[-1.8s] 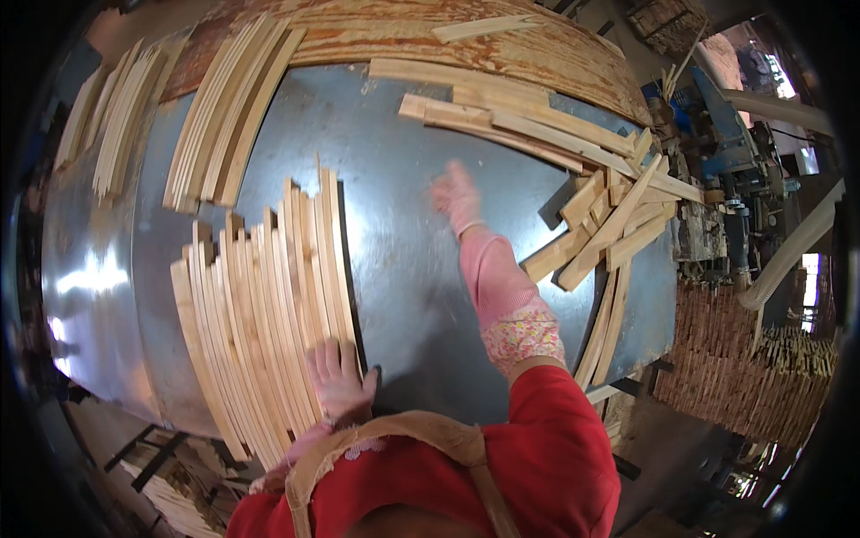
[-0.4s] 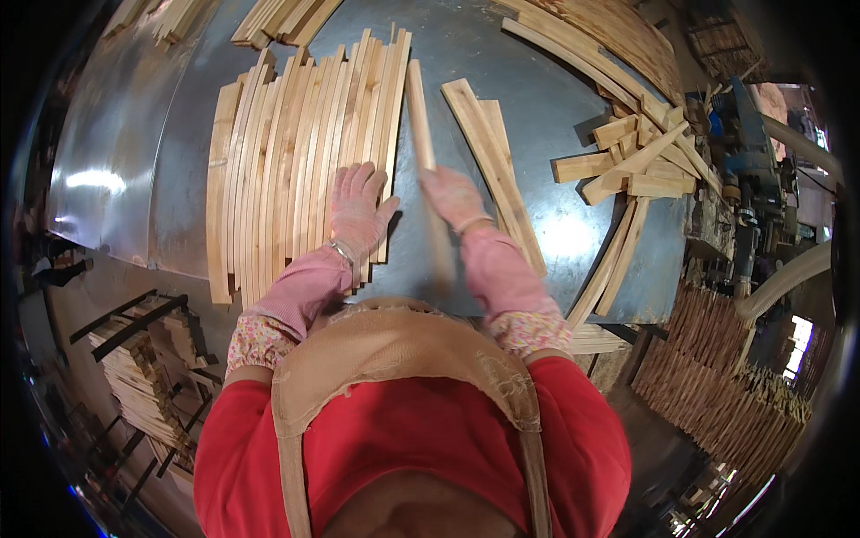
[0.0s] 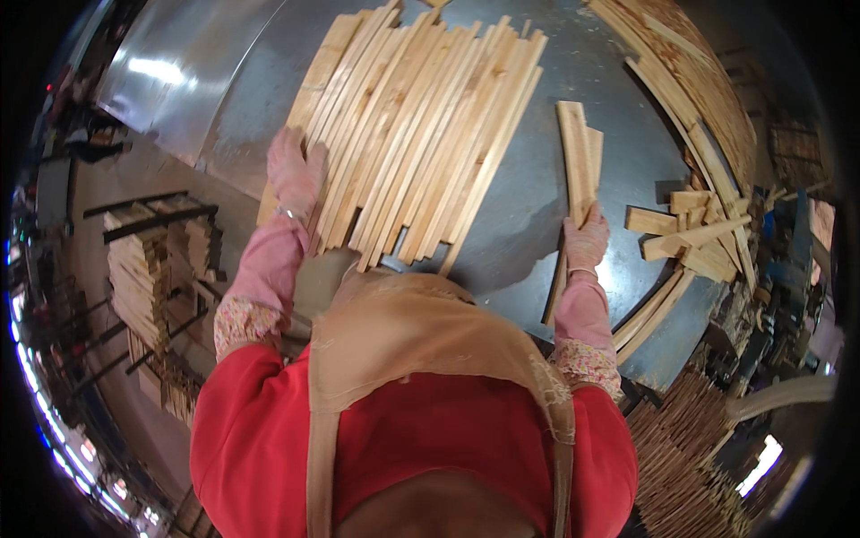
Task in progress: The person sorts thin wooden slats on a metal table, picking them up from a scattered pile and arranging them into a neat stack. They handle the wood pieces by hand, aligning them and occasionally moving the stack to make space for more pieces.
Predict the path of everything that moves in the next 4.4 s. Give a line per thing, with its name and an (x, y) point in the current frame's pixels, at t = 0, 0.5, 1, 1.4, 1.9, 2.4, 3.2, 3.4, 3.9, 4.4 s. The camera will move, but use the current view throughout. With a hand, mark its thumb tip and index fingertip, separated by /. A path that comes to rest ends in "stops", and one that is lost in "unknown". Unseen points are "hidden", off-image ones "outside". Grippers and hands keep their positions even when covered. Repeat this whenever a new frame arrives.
large stack of wooden slats: (410, 141) (411, 150) (407, 141) (408, 146) (429, 148) (425, 148) outside (472, 55) (426, 188) (410, 172)
pair of wooden slats: (580, 188) (506, 186) (505, 184) (509, 181) (511, 197) (503, 195) hidden hidden hidden hidden
pair of wide wooden slats: (306, 108) (310, 111) (314, 115) (316, 117) (286, 111) (288, 93) stops
left hand: (325, 144)/(304, 130) (297, 121)/(292, 128) (317, 146)/(307, 130) (314, 141)/(313, 134) (267, 133)/(258, 116) (355, 89)/(348, 78) outside (316, 56)/(327, 34) (327, 214)/(323, 187) (274, 170)/(249, 139)
right hand: (567, 218)/(595, 201) (498, 171)/(508, 168) (504, 169)/(540, 168) (528, 150)/(527, 155) (514, 151)/(529, 159) (507, 140)/(527, 137) (652, 102)/(678, 79) (582, 143)/(607, 117) (517, 270)/(529, 250) (482, 235)/(509, 213)

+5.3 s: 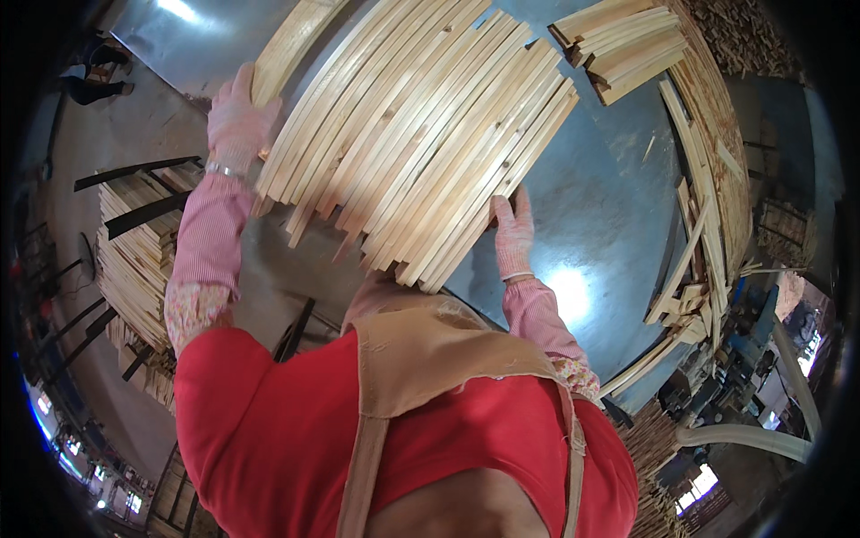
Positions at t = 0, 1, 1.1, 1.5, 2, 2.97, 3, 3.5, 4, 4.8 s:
large stack of wooden slats: (417, 134) (419, 132) (423, 133) (436, 135) (447, 114) (437, 114) stops
small bundle of wooden slats: (625, 47) (625, 47) (625, 47) (625, 47) (625, 47) (615, 7) (608, 1) outside outside outside
pair of wide wooden slats: (279, 61) (302, 78) (302, 78) (302, 78) (302, 78) hidden hidden hidden hidden hidden
wide wooden slat: hidden (362, 96) (362, 96) (409, 85) (447, 82) stops
thin wooden slat: hidden hidden hidden hidden hidden hidden hidden (686, 148) (655, 151) (609, 170)
thin wooden slat: hidden hidden hidden hidden hidden hidden hidden hidden (691, 249) (603, 199)
left hand: (279, 105)/(252, 69) (410, 186)/(398, 156) (410, 184)/(399, 158) (369, 141)/(356, 126) (500, 80)/(488, 38) (578, 24)/outside (574, 17)/outside outside (604, 163)/(593, 145) (577, 242)/(567, 219)
right hand: (499, 198)/(520, 184) (510, 28)/(520, 23) (520, 20)/(523, 16) (548, 136)/(563, 120) (545, 146)/(561, 133) (590, 39)/(609, 34) (586, 30)/(603, 24) (558, 43)/(568, 21) (640, 189)/(643, 179) (598, 219)/(588, 211)

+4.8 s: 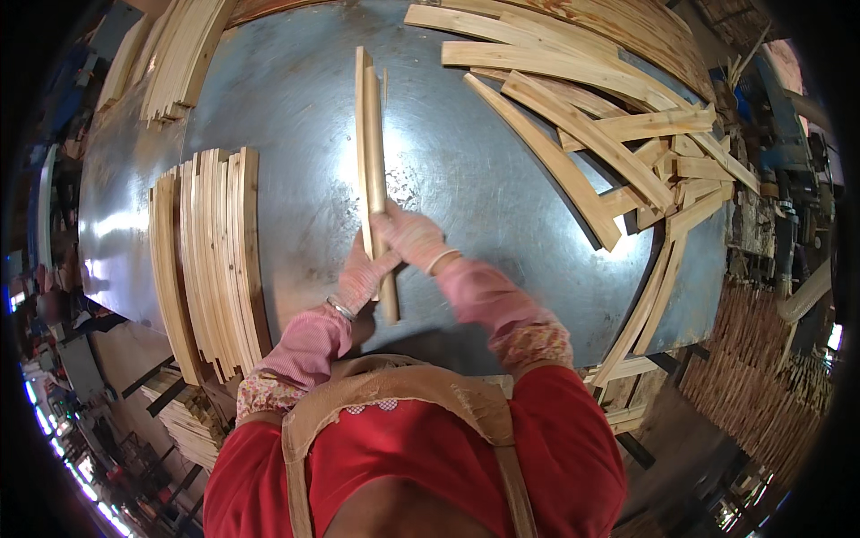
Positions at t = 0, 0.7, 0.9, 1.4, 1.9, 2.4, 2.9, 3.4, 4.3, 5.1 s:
thin wooden slat: (364, 155) (263, 224) (259, 234) hidden hidden hidden hidden hidden hidden hidden
thin wooden slat: (379, 188) (272, 237) (271, 246) hidden hidden hidden hidden hidden hidden hidden
tapered wooden slat: (554, 159) (439, 227) (390, 263) (448, 211) (782, 67) hidden hidden hidden hidden hidden
knotty wooden slat: hidden hidden hidden hidden (567, 72) (567, 72) (515, 51) (497, 71) outside (382, 215)
pale wooden slat: hidden hidden hidden (354, 27) (354, 27) (354, 27) (354, 27) (354, 27) (292, 24) (346, 241)
pale wooden slat: hidden hidden hidden (320, 3) (320, 3) (320, 3) (320, 3) (320, 3) (309, 28) (357, 239)
left hand: (388, 251)/(377, 233) (288, 318)/(261, 299) (280, 329)/(250, 305) (332, 302)/(304, 275) (404, 261)/(385, 236) (399, 272)/(381, 243) (408, 270)/(390, 244) (328, 100)/(307, 76) (255, 62)/(254, 46) (355, 262)/(371, 243)
right hand: (384, 213)/(392, 206) (438, 264)/(467, 238) (424, 344)/(430, 330) (451, 304)/(454, 290) (775, 104)/(754, 95) (521, 105)/(525, 73) (483, 154)/(491, 114) (507, 160)/(533, 121) (509, 43)/(514, 10) (382, 246)/(388, 226)

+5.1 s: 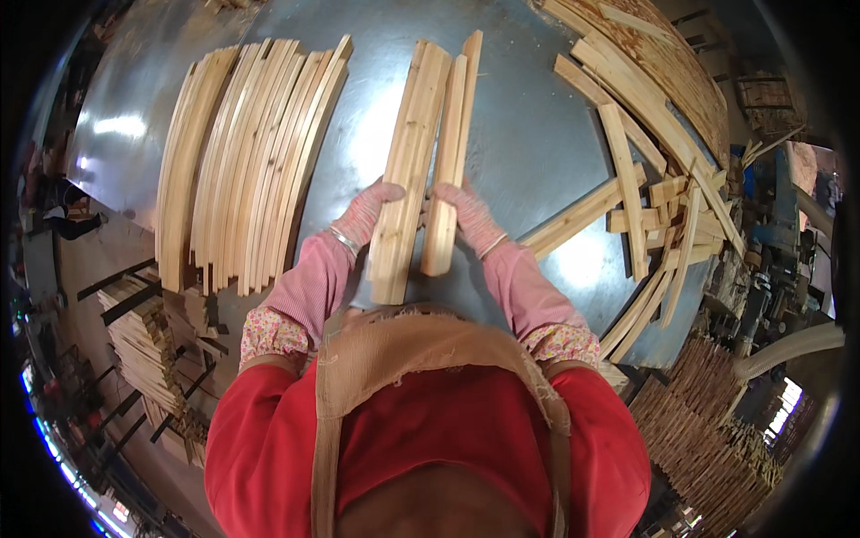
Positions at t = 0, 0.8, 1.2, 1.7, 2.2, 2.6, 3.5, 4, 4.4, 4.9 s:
knotty wooden slat: (453, 155) (353, 177) (339, 148) hidden hidden hidden hidden hidden hidden hidden
pale wooden slat: (407, 168) (330, 177) (308, 139) hidden hidden hidden hidden hidden hidden hidden
pale wooden slat: (422, 168) (341, 177) (319, 145) hidden hidden hidden hidden hidden hidden hidden
wooden slat: (578, 215) (578, 215) (578, 215) (536, 229) (568, 237) (604, 243) (494, 194) (379, 190) (437, 212) hidden
wooden slat: (628, 188) (628, 188) (628, 188) (628, 188) (592, 218) (573, 231) (478, 191) (381, 190) (438, 220) hidden
wooden slat: (687, 249) (687, 249) (687, 249) (687, 249) (687, 249) (684, 238) (467, 188) (375, 183) hidden hidden
wide wooden slat: hidden hidden hidden (695, 260) (695, 260) (695, 260) (691, 259) (648, 311) (626, 408) (584, 374)
left hand: (403, 193)/(417, 182) (327, 229)/(313, 211) (315, 238)/(289, 201) (484, 224)/(475, 227) (523, 219)/(521, 236) (553, 227)/(545, 251) (435, 230)/(412, 219) (365, 240)/(347, 201) (528, 268)/(533, 237) (590, 333)/(593, 302)
right hand: (437, 185)/(439, 171) (320, 231)/(343, 208) (434, 197)/(452, 175) (506, 242)/(514, 226) (571, 254)/(566, 245) (673, 269)/(681, 266) (664, 251)/(653, 244) (605, 313)/(606, 306) (604, 396)/(601, 396) (561, 367)/(559, 367)

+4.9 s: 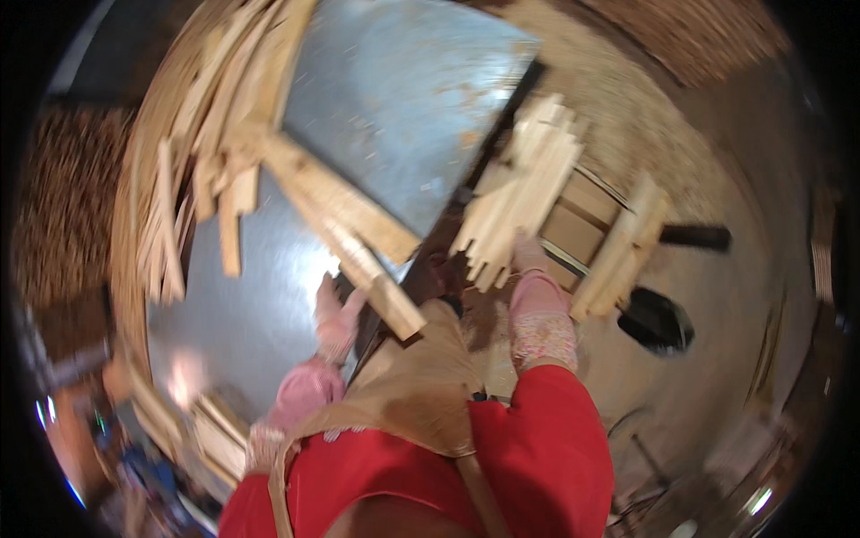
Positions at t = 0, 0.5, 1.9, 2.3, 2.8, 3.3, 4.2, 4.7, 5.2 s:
wooden slat: (356, 262) (354, 233) (244, 444) (245, 435) (280, 457) (282, 481) (238, 483) (238, 457) (234, 442)
wooden slat: (336, 195) (336, 195) (232, 447) (230, 436) (258, 461) (258, 489) (221, 492) (228, 463) (226, 445)
knotty wooden slat: hidden (195, 287) (195, 287) (204, 314) (224, 358) (219, 302) (250, 383) (277, 425) (237, 428)
left hand: (362, 293)/(331, 277) (407, 295)/(367, 264) (291, 451)/(273, 450) (281, 437)/(260, 440) (314, 463)/(293, 460) (324, 495)/(298, 493) (267, 495)/(261, 483) (263, 458)/(251, 461) (263, 440)/(253, 444)
right hand: (513, 241)/(521, 234) (402, 232)/(408, 184) (280, 432)/(268, 419) (216, 301)/(196, 287) (247, 348)/(231, 341) (233, 276)/(214, 275) (288, 367)/(286, 354) (294, 380)/(295, 369) (305, 454)/(295, 436)

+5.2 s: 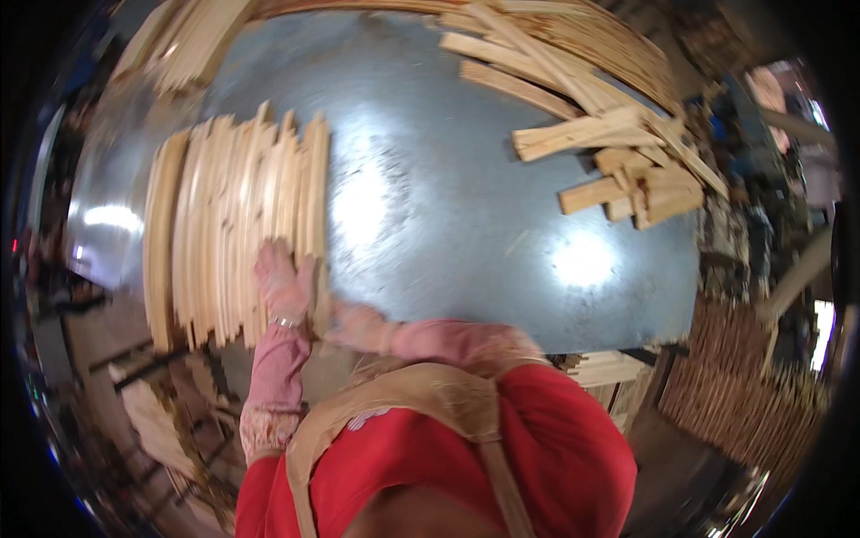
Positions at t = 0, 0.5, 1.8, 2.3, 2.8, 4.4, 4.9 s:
knotty wooden slat: (316, 215) (319, 194) hidden hidden hidden hidden hidden
pair of wooden slats: (580, 134) (585, 133) (413, 150) (361, 211) (308, 227) hidden hidden
wooden slat: hidden hidden (485, 132) (480, 165) (344, 211) hidden hidden
wooden slat: hidden hidden (544, 142) (523, 231) (523, 231) hidden hidden
pair of wide wooden slats: hidden hidden (580, 185) (580, 185) (580, 185) (580, 185) (505, 190)
brownish wooden slat: hidden hidden hidden (574, 239) (574, 239) (574, 239) (558, 257)
left hand: (309, 258)/(278, 237) (344, 237)/(323, 209) (382, 202)/(399, 205) (341, 222)/(369, 224) (337, 290)/(316, 264) (370, 273)/(343, 244) (529, 265)/(519, 218)
right hand: (337, 329)/(337, 297) (556, 148)/(559, 153) (521, 168)/(533, 150) (458, 176)/(487, 146) (337, 279)/(346, 251) (585, 256)/(591, 249) (556, 221)/(581, 203)

